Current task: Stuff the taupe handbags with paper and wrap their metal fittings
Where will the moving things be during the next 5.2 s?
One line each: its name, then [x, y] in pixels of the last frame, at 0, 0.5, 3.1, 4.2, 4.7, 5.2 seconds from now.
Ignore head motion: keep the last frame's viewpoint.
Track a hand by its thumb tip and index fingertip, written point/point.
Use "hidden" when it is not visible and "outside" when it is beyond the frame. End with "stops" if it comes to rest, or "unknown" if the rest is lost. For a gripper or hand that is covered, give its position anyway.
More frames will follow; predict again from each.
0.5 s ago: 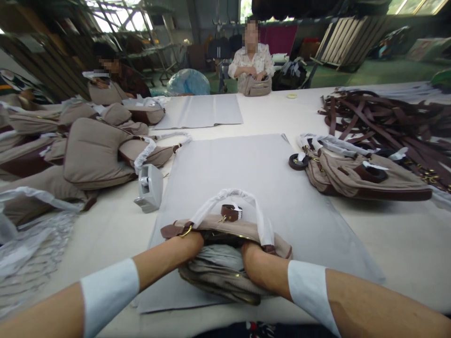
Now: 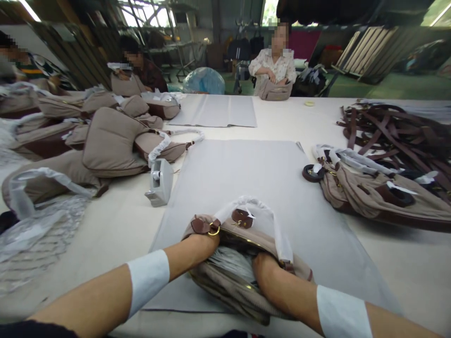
taupe handbag with wrapped handle: [243, 266] [250, 269] hidden outside outside outside
crumpled stuffing paper: [234, 264] [247, 270] hidden outside outside outside
coiled dark brown strap: [242, 218] [241, 220] hidden outside outside outside
flat gray paper sheet: [254, 192] [254, 192] [254, 192] [254, 192] [247, 199] [246, 197]
right hand: [251, 283]/[251, 291] [250, 226]/[246, 220] unknown

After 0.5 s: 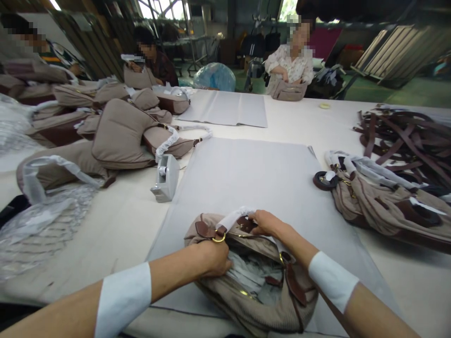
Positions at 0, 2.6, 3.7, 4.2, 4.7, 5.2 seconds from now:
taupe handbag with wrapped handle: [252, 275] hidden outside outside outside outside
crumpled stuffing paper: [250, 276] hidden outside outside outside outside
coiled dark brown strap: [247, 223] hidden outside outside stops
flat gray paper sheet: [257, 192] [257, 192] [257, 192] [252, 201] [251, 199] [248, 201]

